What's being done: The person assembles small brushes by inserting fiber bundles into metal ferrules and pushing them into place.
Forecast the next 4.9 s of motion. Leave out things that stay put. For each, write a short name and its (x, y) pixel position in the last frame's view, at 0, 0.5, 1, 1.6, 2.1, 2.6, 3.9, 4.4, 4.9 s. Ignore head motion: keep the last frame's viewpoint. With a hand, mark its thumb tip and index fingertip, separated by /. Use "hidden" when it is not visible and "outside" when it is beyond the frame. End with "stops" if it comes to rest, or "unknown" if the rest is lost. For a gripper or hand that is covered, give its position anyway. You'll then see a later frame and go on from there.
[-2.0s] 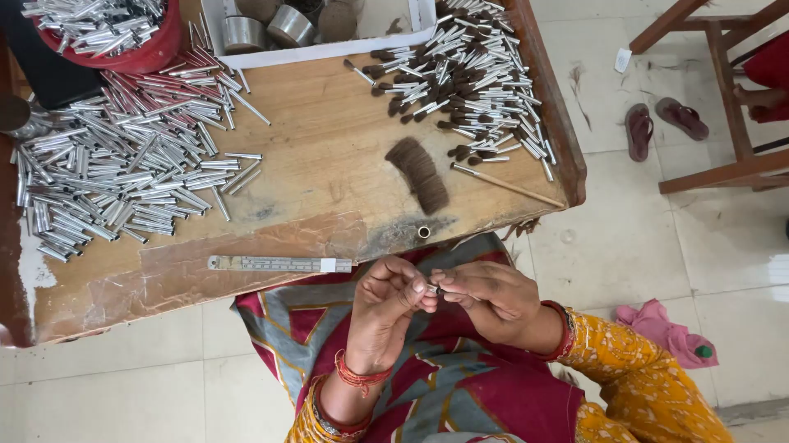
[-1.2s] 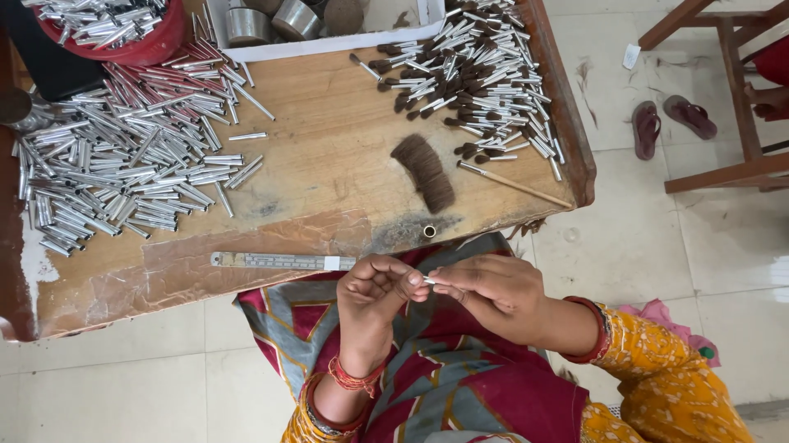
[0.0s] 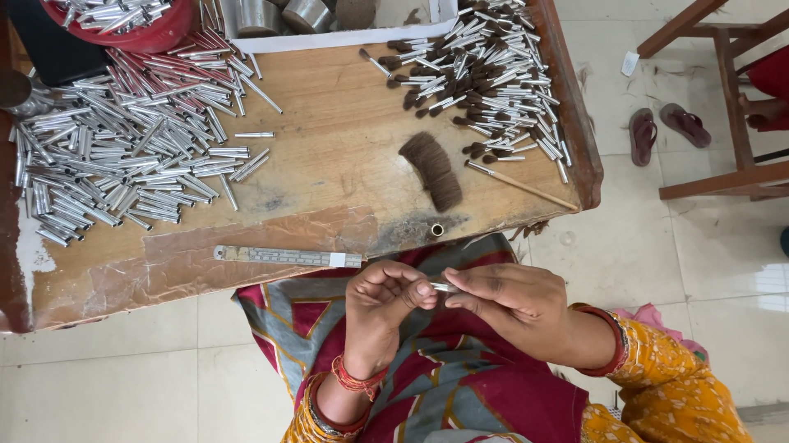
wooden-handled push stick: (523, 186) (523, 186) (523, 186) (521, 190) (478, 268) (480, 258) (525, 185) stops
silver metal ferrule: (436, 287) (433, 281) (432, 280) (390, 244) (399, 247) (398, 244) (439, 265) (431, 274) (386, 267)
left hand: (425, 286)/(418, 278) (420, 284)/(414, 277) (426, 284)/(418, 278) (393, 248)/(390, 238) (399, 250)/(394, 241) (404, 254)/(396, 242) (440, 278)/(435, 264) (431, 290)/(427, 281) (339, 275)/(324, 259)
right hand: (457, 304)/(450, 273) (448, 310)/(449, 271) (449, 290)/(444, 271) (513, 199)/(505, 174) (476, 272)/(459, 258) (481, 263)/(465, 247) (444, 259)/(446, 255) (441, 281)/(440, 274) (397, 275)/(384, 262)

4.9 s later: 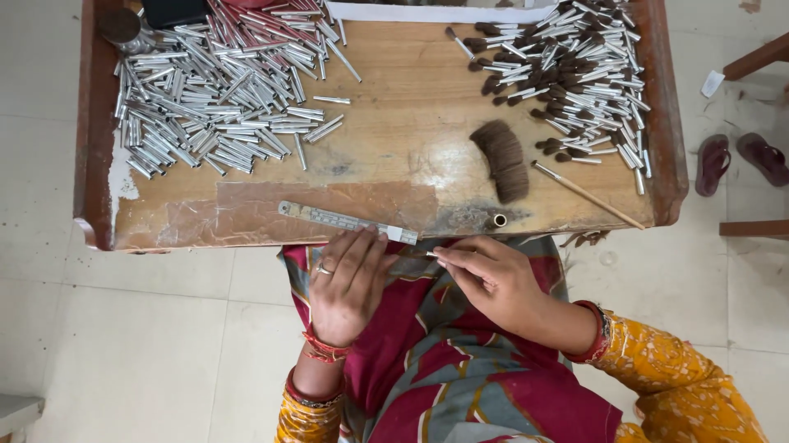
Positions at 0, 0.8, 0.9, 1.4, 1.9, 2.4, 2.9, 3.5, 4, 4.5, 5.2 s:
silver metal ferrule: (438, 256) (452, 243) (504, 203) hidden hidden hidden hidden hidden hidden hidden hidden
small tuft of brown fibers: hidden hidden hidden hidden hidden (521, 218) (516, 230) (516, 238) (512, 269) (503, 277) (502, 229)
small tuft of brown fibers: (417, 252) (431, 238) (483, 194) hidden hidden hidden hidden hidden hidden hidden hidden
left hand: (390, 255)/(383, 237) (399, 256)/(379, 230) (408, 239)/(390, 215) (518, 185)/(520, 138) (520, 203)/(530, 132) (511, 213)/(521, 135) (516, 196)/(526, 127) (470, 243)/(464, 224) (502, 271)/(501, 270) (496, 283)/(501, 281) (492, 232)/(500, 215)
right hand: (446, 266)/(437, 250) (461, 252)/(456, 236) (506, 222)/(505, 203) (557, 242)/(532, 223) (542, 237)/(537, 221) (532, 236)/(528, 225) (532, 241)/(529, 232) (528, 253)/(524, 238) (524, 282)/(523, 265) (526, 290)/(523, 279) (518, 232)/(512, 225)

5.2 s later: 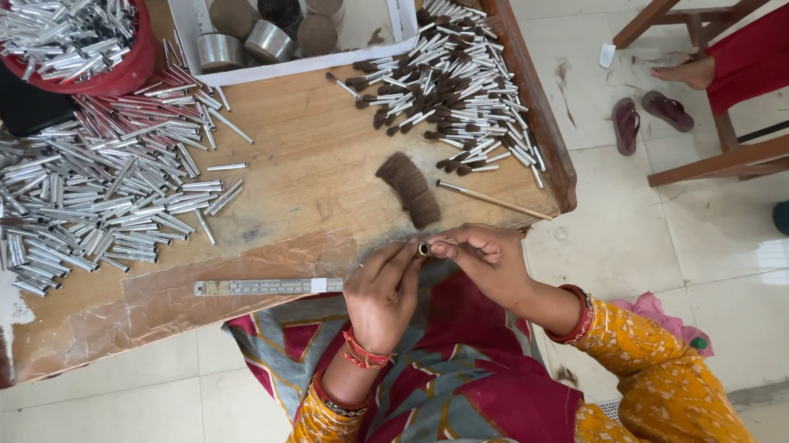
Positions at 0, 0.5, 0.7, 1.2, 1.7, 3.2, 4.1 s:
small brass cup mould: (424, 249) (424, 253) (421, 256) (426, 266) (420, 245) (427, 247) (416, 252)
left hand: (413, 258)/(413, 241) (412, 260)/(413, 246) (414, 265)/(399, 237) (415, 275)/(395, 238) (242, 203)/(235, 198) (241, 225)/(228, 216) (417, 261)/(404, 249)
right hand: (444, 247)/(436, 241) (433, 268)/(425, 237) (433, 279)/(421, 245) (434, 276)/(423, 250) (430, 252)/(419, 232) (430, 257)/(426, 245) (430, 264)/(415, 242)

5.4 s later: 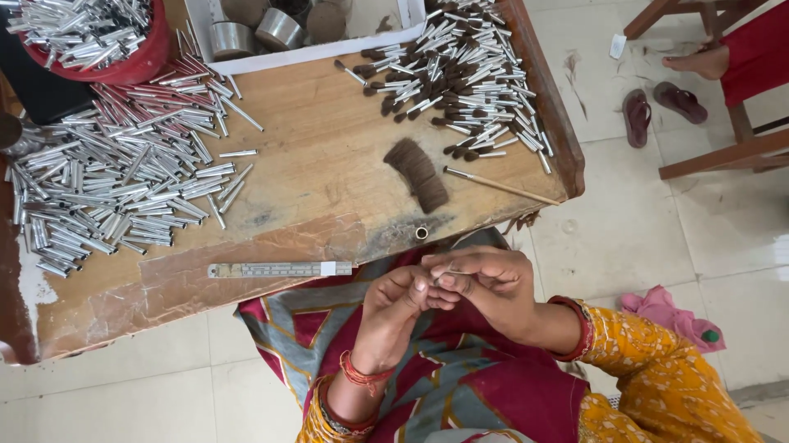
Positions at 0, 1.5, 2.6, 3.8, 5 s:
left hand: (420, 280)/(440, 283) (422, 291)/(425, 292) (225, 191)/(214, 181) (421, 284)/(420, 278) (427, 289)/(415, 277)
right hand: (453, 280)/(445, 272) (447, 291)/(431, 281) (465, 273)/(450, 264) (454, 295)/(443, 280) (459, 298)/(443, 277)

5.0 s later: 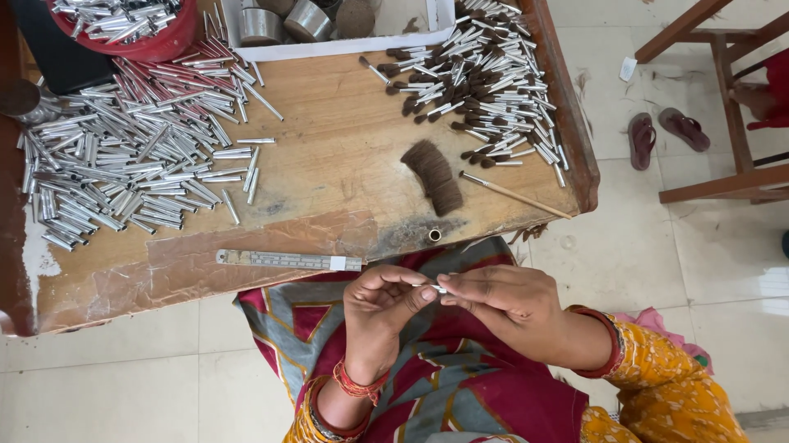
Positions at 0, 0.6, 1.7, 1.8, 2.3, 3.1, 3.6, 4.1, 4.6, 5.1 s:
wooden-handled push stick: (515, 196) (515, 196) (522, 221) (502, 256) (478, 273) (524, 192) stops
silver metal ferrule: (436, 288) (434, 287) (397, 251) (396, 249) (408, 256) (432, 255) (444, 260) (448, 266) (429, 279) (392, 269)
small tuft of brown fibers: (446, 290) (449, 289) hidden hidden hidden hidden hidden hidden hidden (373, 268)
left hand: (427, 292)/(416, 279) (423, 292)/(417, 282) (397, 256)/(395, 245) (395, 254)/(393, 244) (408, 262)/(399, 253) (435, 268)/(426, 258) (446, 273)/(437, 262) (444, 277)/(442, 263) (424, 291)/(405, 284) (335, 279)/(323, 264)
right hand: (460, 303)/(446, 281) (452, 314)/(457, 272) (509, 225)/(496, 202) (493, 259)/(478, 243) (478, 279)/(457, 261) (470, 244)/(466, 226) (451, 261)/(449, 255) (454, 261)/(454, 257) (433, 285)/(438, 280) (404, 278)/(390, 264)

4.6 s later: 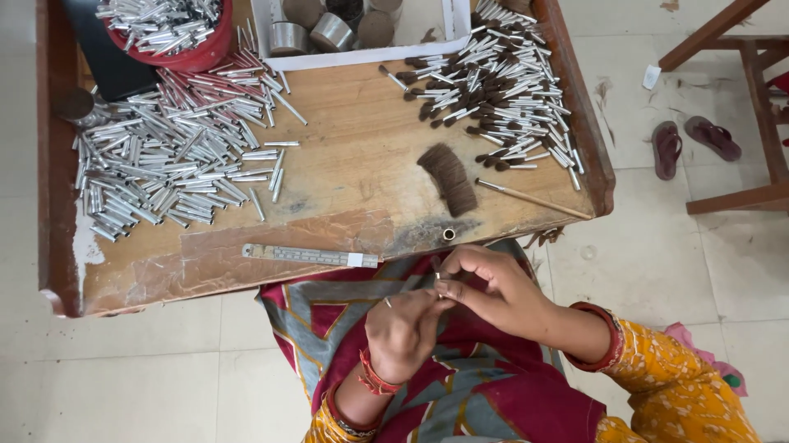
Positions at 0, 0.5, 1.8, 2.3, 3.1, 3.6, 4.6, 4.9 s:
silver metal ferrule: (439, 282) (403, 271) (398, 286) (416, 289) (427, 301) (405, 294) (394, 269) (395, 269)
left hand: (434, 294)/(416, 286) (349, 279)/(338, 264) (397, 295)/(382, 276) (418, 305)/(412, 295) (432, 315)/(425, 307) (407, 305)/(401, 296) (355, 263)/(344, 250) (357, 264)/(346, 251)
right hand: (442, 288)/(448, 283) (414, 280)/(402, 266) (414, 293)/(412, 283) (428, 289)/(419, 278) (430, 296)/(431, 296) (417, 313)/(412, 293) (406, 288)/(391, 269) (406, 287)/(392, 269)

